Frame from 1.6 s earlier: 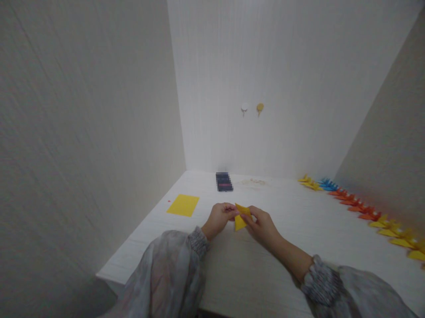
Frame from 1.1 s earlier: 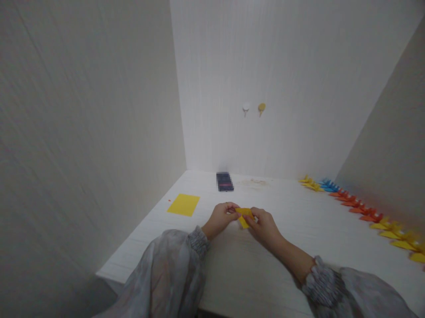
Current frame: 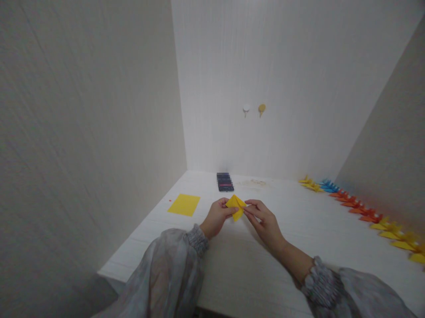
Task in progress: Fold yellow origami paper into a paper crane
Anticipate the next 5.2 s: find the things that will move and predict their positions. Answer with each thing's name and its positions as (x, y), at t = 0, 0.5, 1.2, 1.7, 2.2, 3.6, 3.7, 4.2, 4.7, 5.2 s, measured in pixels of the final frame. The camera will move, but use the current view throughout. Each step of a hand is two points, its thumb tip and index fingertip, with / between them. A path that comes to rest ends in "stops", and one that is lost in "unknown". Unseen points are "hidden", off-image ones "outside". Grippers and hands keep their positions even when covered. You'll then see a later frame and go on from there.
left hand: (239, 209)/(234, 204) (239, 210)/(235, 206) (240, 212)/(235, 206) (240, 214)/(236, 207) (238, 216)/(236, 207) (241, 217)/(237, 211) (241, 218)/(238, 211) (243, 219)/(238, 211) (242, 222)/(239, 213) (241, 223)/(240, 214)
right hand: (248, 213)/(241, 210) (247, 212)/(245, 210) (247, 216)/(239, 209) (246, 218)/(239, 213) (247, 218)/(239, 216) (245, 224)/(238, 222) (245, 225)/(238, 223) (241, 229)/(237, 227) (241, 234)/(238, 233) (240, 238)/(238, 238)

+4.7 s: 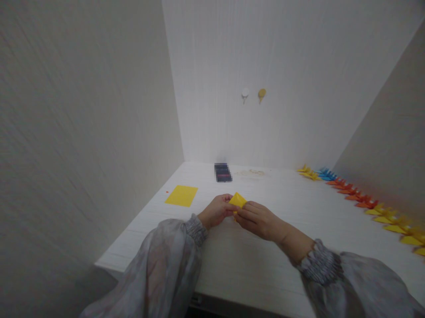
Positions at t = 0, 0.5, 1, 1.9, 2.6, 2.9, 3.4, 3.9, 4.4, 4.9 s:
folded yellow origami paper: (238, 201) (237, 202) (231, 191) (232, 195) (236, 205) (238, 209) stops
left hand: (240, 210)/(237, 202) (240, 211)/(238, 202) (232, 191)/(228, 187) (234, 194)/(227, 191) (240, 203)/(238, 198) (242, 207)/(240, 204) (243, 209)/(241, 206) (242, 210)/(240, 207) (241, 209)/(237, 205) (240, 210)/(236, 205)
right hand: (239, 222)/(236, 221) (238, 225)/(237, 226) (244, 202)/(241, 212) (241, 203)/(239, 205) (246, 199)/(245, 199) (248, 198)/(245, 198) (249, 198)/(247, 199) (253, 193)/(250, 194) (244, 199)/(243, 201) (251, 193)/(246, 197)

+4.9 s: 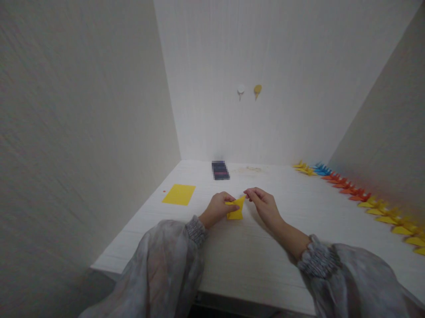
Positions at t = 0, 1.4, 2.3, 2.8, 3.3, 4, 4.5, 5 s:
folded yellow origami paper: (236, 209) (240, 210) (239, 207) (242, 204) (243, 203) (240, 208) (238, 205) (237, 204)
left hand: (238, 207)/(234, 202) (241, 205)/(240, 202) (244, 215)/(238, 199) (245, 214)/(237, 198) (242, 216)/(237, 198) (239, 202)/(236, 201) stops
right hand: (249, 191)/(244, 195) (241, 200)/(242, 205) (238, 203)/(239, 203) (241, 200)/(243, 202) (242, 198)/(243, 200) (239, 203)/(238, 204) (240, 200)/(240, 199) (240, 200)/(242, 193)

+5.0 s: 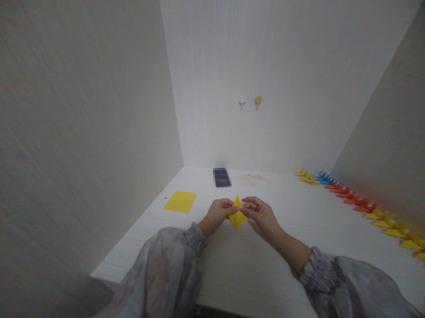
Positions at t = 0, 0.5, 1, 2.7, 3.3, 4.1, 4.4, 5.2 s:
folded yellow origami paper: (238, 213) (236, 217) (236, 221) (243, 219) (244, 214) (245, 213) (244, 213) (239, 209)
left hand: (240, 208)/(237, 209) (239, 205)/(235, 210) (241, 205)/(237, 207) (246, 219)/(236, 203) (246, 221)/(237, 204) (243, 223)/(235, 205) (241, 223)/(234, 205) (231, 205)/(223, 194)
right hand: (242, 209)/(243, 202) (239, 212)/(243, 201) (235, 213)/(238, 212) (243, 205)/(243, 213) (251, 198)/(248, 202) (261, 195)/(258, 198) (255, 196)/(249, 198) (244, 209)/(242, 206)

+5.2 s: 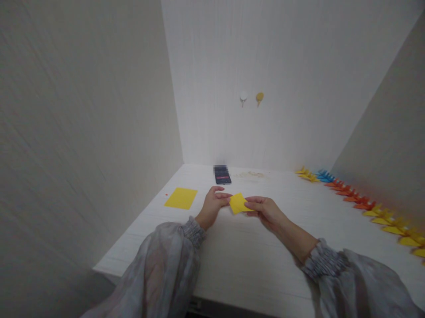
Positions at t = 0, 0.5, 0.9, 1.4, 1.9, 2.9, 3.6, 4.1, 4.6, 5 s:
folded yellow origami paper: (239, 204) (238, 206) (240, 201) (238, 208) (237, 211) stops
left hand: (232, 200)/(223, 190) (230, 198)/(222, 189) (232, 194)/(229, 190) (233, 211)/(234, 209) (231, 212)/(232, 211) (234, 213)/(235, 214) (231, 215)/(236, 212) (237, 215)/(235, 215) stops
right hand: (245, 204)/(243, 201) (242, 210)/(240, 207) (244, 205)/(243, 203) (248, 212)/(241, 210) (244, 217)/(241, 219) (244, 214)/(246, 219) (244, 212)/(246, 216) stops

